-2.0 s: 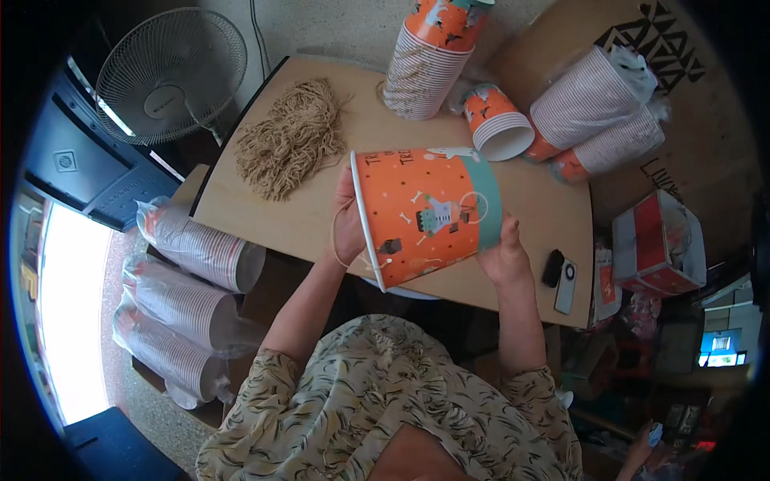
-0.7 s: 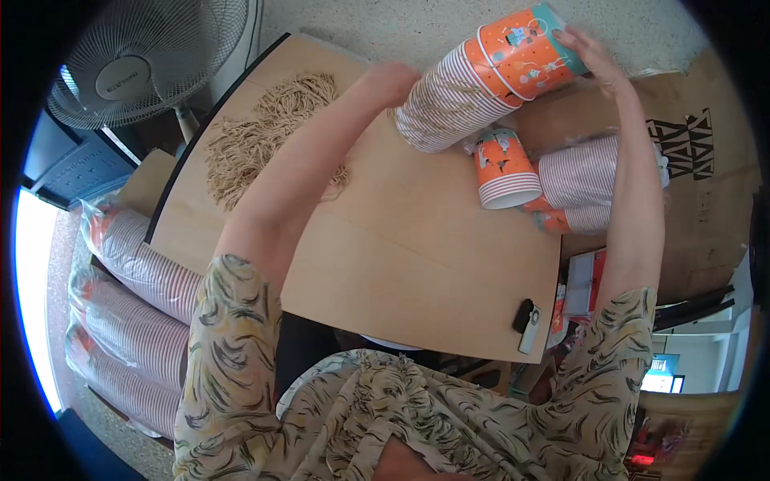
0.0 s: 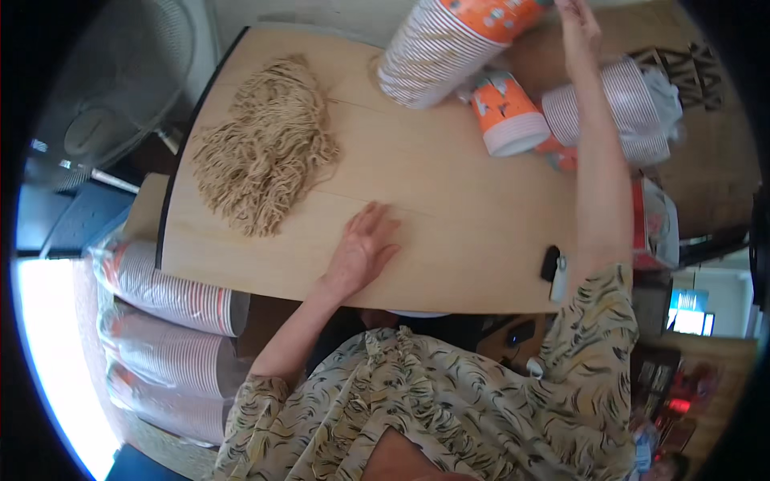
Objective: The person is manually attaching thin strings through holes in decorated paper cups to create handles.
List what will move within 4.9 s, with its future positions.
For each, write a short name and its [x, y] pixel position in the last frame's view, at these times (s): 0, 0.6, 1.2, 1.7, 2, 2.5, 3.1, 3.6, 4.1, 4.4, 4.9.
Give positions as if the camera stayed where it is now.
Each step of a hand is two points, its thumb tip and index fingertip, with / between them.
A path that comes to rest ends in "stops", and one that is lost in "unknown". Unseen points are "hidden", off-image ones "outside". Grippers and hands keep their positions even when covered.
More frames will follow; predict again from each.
orange Halloween paper cup: [519, 139] [519, 139] [497, 143] [521, 204] [482, 239] [458, 234] stops
thin tan string: hidden hidden hidden hidden hidden hidden [327, 197] [407, 308] [444, 321] [458, 319] [455, 321]
left hand: [388, 253]/[392, 228] [399, 233]/[402, 217] [488, 131]/[490, 120] [468, 150]/[467, 140] [350, 171]/[345, 163] [314, 148]/[305, 146] [341, 213]/[332, 209] [408, 319]/[409, 315] [443, 319]/[441, 299] [439, 306]/[441, 285] [452, 310]/[447, 287]
right hand: [546, 2]/outside [526, 120]/[521, 119] [490, 125]/[480, 124] [517, 224]/[517, 219] [478, 277]/[481, 272] [465, 297]/[470, 283] [427, 323]/[424, 315] [421, 309]/[411, 298] [447, 333]/[439, 329] [474, 323]/[469, 320] [471, 338]/[469, 331]

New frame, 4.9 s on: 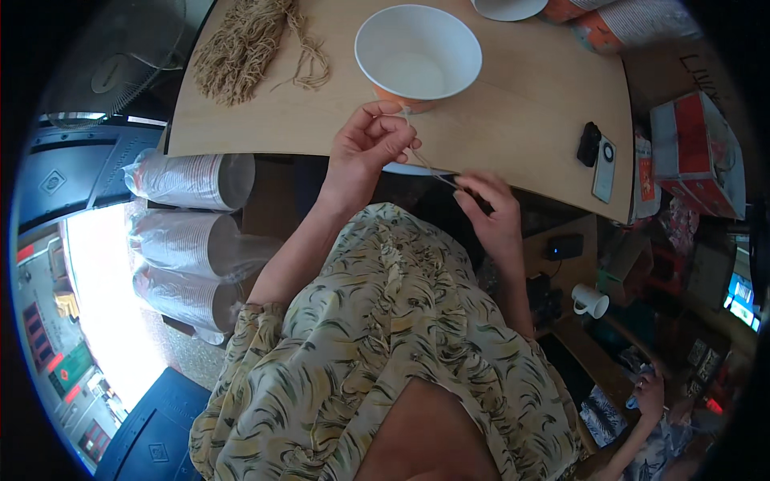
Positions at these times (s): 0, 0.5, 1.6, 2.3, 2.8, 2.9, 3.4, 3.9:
orange Halloween paper cup: [417, 58] [417, 58] [403, 80] [379, 91] [374, 96] [374, 97] [375, 100] [378, 103]
thin tan string: [423, 160] [420, 142] [505, 162] [487, 165] [483, 168] stops
left hand: [401, 131]/[398, 108] [423, 159]/[413, 129] [365, 79]/[371, 59] [345, 74]/[352, 62] [333, 84]/[350, 71] [334, 84]/[351, 72] [334, 90]/[351, 78] [337, 84]/[350, 86]
right hand: [459, 198]/[458, 188] [439, 151]/[436, 142] [450, 73]/[455, 72] [411, 94]/[416, 91] [402, 107]/[405, 103] [401, 109]/[405, 105] [399, 118]/[404, 112] [400, 124]/[404, 119]

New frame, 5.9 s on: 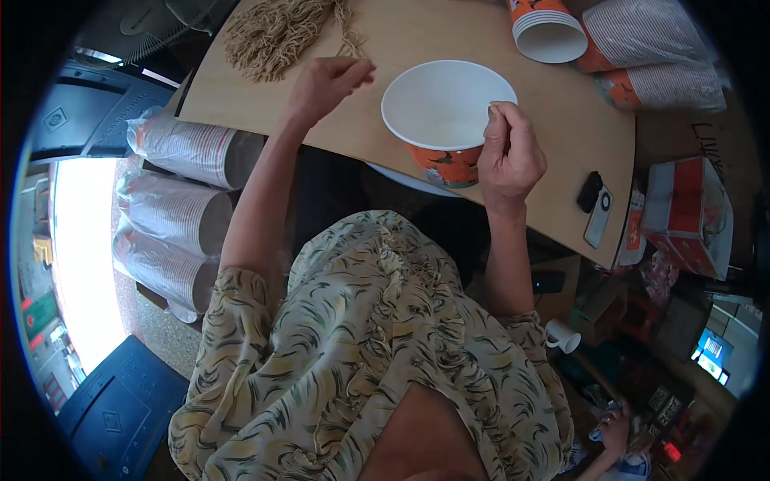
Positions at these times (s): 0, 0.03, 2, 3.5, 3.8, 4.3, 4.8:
orange Halloween paper cup: [448, 120] [447, 119] [438, 121] [439, 91] stops
thin tan string: [492, 111] [490, 109] hidden [457, 186] [446, 191] [470, 153] [458, 125]
left hand: [372, 68]/[370, 72] [375, 66]/[374, 68] [432, 77]/[426, 77] [455, 184]/[455, 180] [432, 176]/[436, 172] [421, 120]/[422, 110] [431, 116]/[430, 107]

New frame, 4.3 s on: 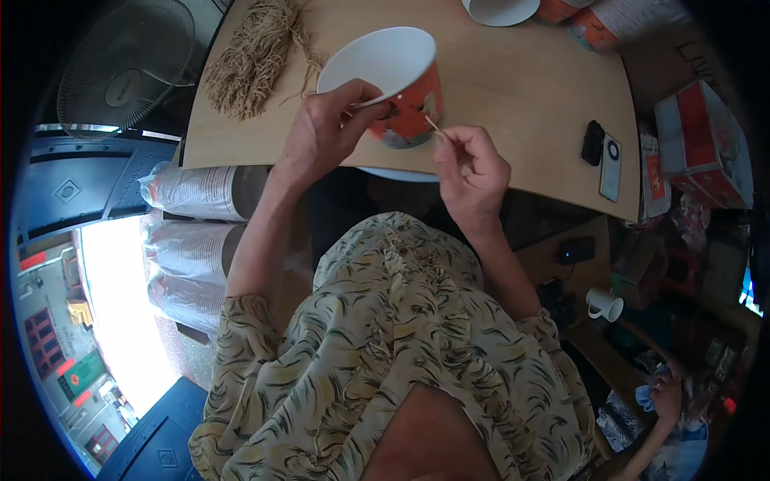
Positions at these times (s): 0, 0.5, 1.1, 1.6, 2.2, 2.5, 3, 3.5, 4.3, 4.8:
orange Halloween paper cup: [387, 82] [388, 80] [396, 86] [415, 90] [419, 86] [423, 85] [384, 71] stops
thin tan string: [436, 129] [417, 106] [430, 127] [459, 137] [466, 146] [464, 129] [465, 109] [477, 104] [494, 101] [498, 101]
left hand: [382, 112]/[382, 102] [390, 105]/[389, 98] [410, 135]/[423, 116] [445, 139]/[447, 128] [447, 134]/[453, 124] [448, 134]/[451, 122] [419, 113]/[413, 108] [479, 88]/[476, 97] [488, 91]/[486, 113] [479, 106]/[489, 112]
right hand: [437, 138]/[443, 139] [412, 114]/[423, 115] [431, 128]/[435, 128] [460, 134]/[456, 135] [468, 133]/[475, 125] [463, 124]/[471, 122] [494, 107]/[489, 113] [497, 95]/[492, 98] [508, 99]/[504, 101] [511, 97]/[509, 96]

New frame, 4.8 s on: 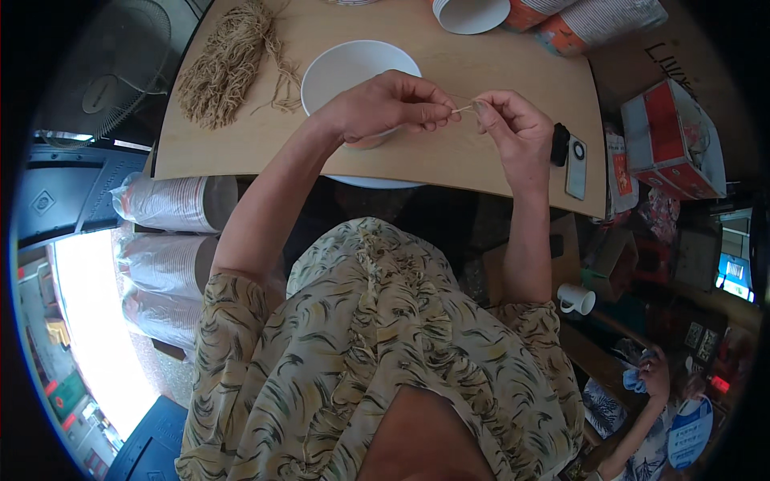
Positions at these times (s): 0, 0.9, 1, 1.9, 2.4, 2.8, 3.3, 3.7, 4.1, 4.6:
thin tan string: [463, 108] [437, 115] [437, 115] [431, 106] [426, 120] [427, 119] [427, 116] [426, 116] [428, 120] [430, 122]
left hand: [445, 113]/[454, 119] [430, 120]/[434, 104] [427, 120]/[431, 106] [417, 114]/[419, 111] [413, 115]/[419, 116] [418, 117]/[420, 121] [418, 116]/[423, 109] [417, 116]/[420, 108] [417, 124]/[419, 115] [420, 126]/[425, 117]
right hand: [476, 103]/[474, 103] [443, 107]/[440, 111] [441, 108]/[439, 113] [448, 102]/[439, 92] [444, 126]/[438, 119] [430, 125]/[429, 120] [430, 121]/[427, 124] [429, 122]/[426, 123] [434, 119]/[428, 123] [443, 119]/[431, 122]

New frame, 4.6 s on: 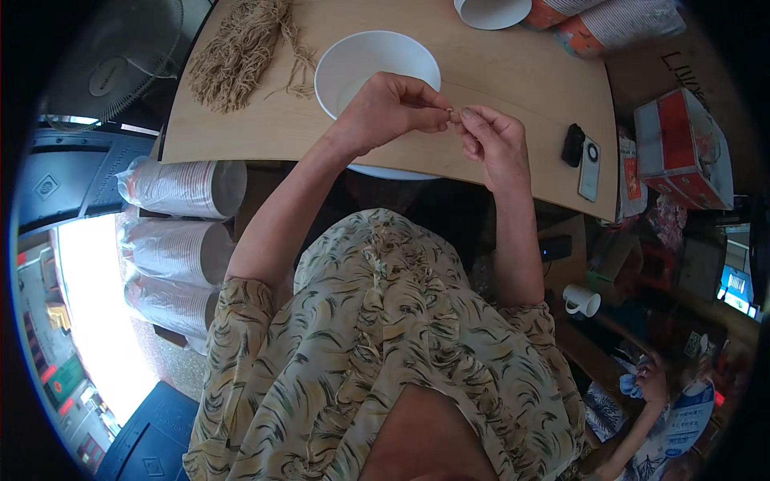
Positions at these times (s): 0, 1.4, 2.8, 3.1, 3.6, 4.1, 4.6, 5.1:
thin tan string: [452, 114] [456, 114] [437, 103] [462, 104] [465, 115] [480, 111] [465, 102] [450, 97]
left hand: [442, 117]/[448, 109] [450, 112]/[449, 97] [430, 99]/[439, 82] [448, 94]/[452, 102] [454, 106]/[452, 118] [445, 110]/[453, 108] [441, 106]/[450, 103] [442, 105]/[451, 92]
right hand: [466, 112]/[453, 114] [477, 111]/[467, 122] [458, 108]/[456, 110] [480, 105]/[477, 103] [481, 119]/[480, 119] [482, 107]/[478, 109] [478, 98]/[472, 97] [460, 98]/[456, 103]

